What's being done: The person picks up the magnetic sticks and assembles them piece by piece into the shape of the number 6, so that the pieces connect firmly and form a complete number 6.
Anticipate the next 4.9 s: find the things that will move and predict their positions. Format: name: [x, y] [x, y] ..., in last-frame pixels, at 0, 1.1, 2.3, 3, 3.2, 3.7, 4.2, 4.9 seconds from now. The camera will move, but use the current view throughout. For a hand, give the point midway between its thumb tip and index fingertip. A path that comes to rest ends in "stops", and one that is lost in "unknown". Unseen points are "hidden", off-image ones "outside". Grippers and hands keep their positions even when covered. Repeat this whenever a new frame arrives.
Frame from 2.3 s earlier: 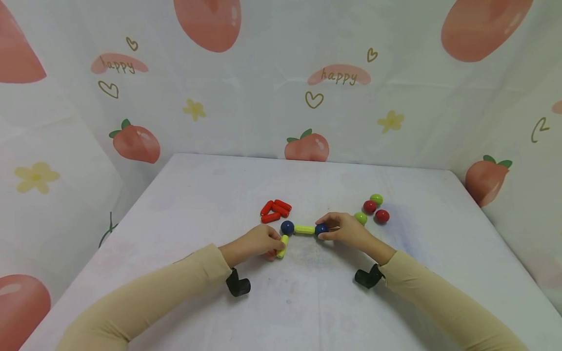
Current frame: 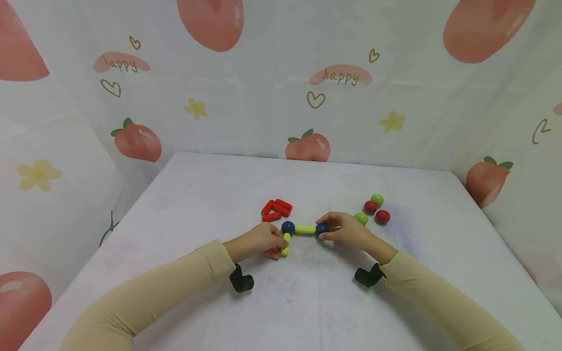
green magnetic ball: [361, 218] [361, 218] [358, 223] [352, 217] [348, 218] [332, 227] [313, 243] [293, 260]
right hand: [316, 232] [353, 204] [352, 224] [346, 218] [342, 219] [326, 227] [307, 244] [289, 261]

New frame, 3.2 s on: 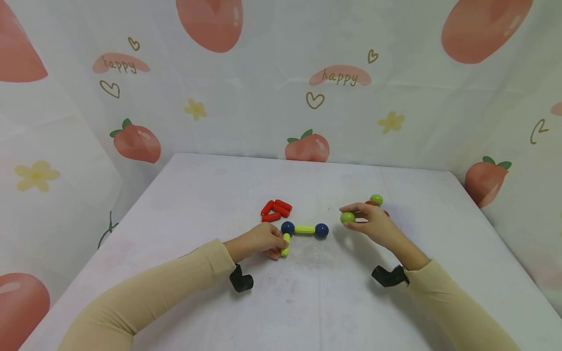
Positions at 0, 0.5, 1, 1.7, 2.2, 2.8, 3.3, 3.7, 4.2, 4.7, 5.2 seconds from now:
green magnetic ball: [348, 218] [331, 227] [312, 243] [293, 260] [288, 263] stops
left hand: [284, 247] [284, 247] [284, 247] [284, 247] [284, 248] [284, 247] [284, 246] [284, 246] [281, 243] [269, 205] [269, 213]
right hand: [341, 219] [326, 227] [307, 245] [289, 261] [284, 264] stops

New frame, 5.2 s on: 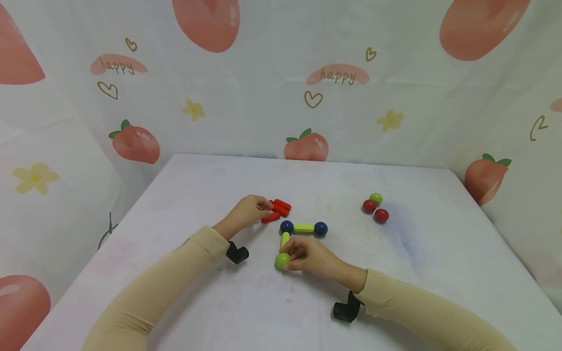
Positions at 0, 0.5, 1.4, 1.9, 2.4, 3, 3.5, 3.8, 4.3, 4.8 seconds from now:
red magnetic stick: [270, 217] [273, 220] [271, 217] [267, 231] [266, 263] [272, 282] [276, 282] [279, 281] stops
left hand: [268, 213] [272, 220] [270, 218] [268, 231] [266, 265] [271, 283] [275, 283] stops

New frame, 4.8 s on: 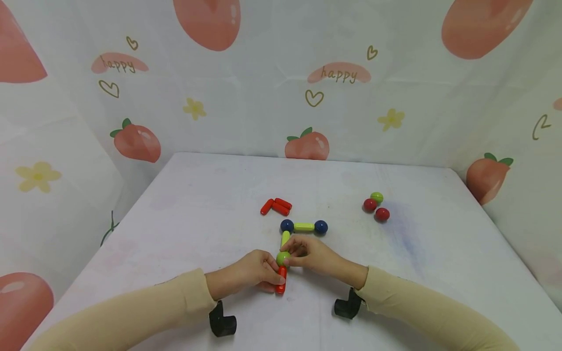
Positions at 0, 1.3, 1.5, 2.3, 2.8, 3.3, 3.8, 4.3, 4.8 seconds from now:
right hand: [280, 259] [312, 228] [330, 214] [373, 199] [386, 203] [383, 211] [379, 217] [376, 220] [374, 220]

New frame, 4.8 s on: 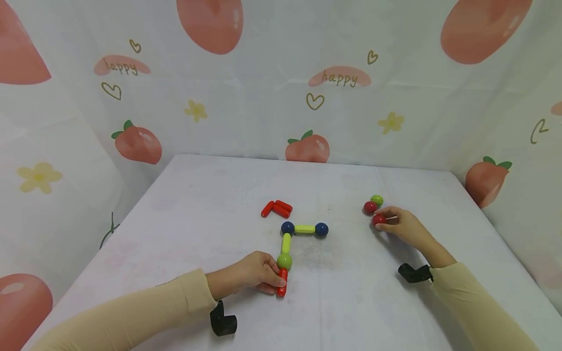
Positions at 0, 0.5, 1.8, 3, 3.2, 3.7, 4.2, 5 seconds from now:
red magnetic ball: [378, 221] [369, 217] [329, 246] [291, 296] [290, 300] [285, 305] [283, 305] [279, 303]
right hand: [375, 222] [365, 218] [324, 247] [286, 300] [284, 304] stops

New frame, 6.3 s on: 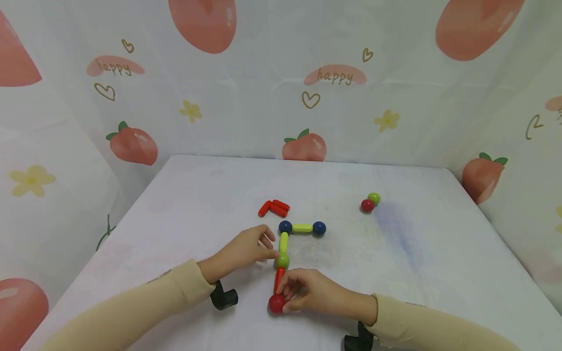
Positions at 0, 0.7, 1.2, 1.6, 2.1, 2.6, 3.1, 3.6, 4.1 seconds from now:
red magnetic stick: [281, 204] [281, 204] [281, 204] [281, 204] [281, 204] [281, 204] [282, 204] [287, 203] [297, 194]
right hand: [278, 305] [278, 306] [283, 285] [289, 223] [279, 194] [277, 200] [278, 205] [283, 204] [295, 195]

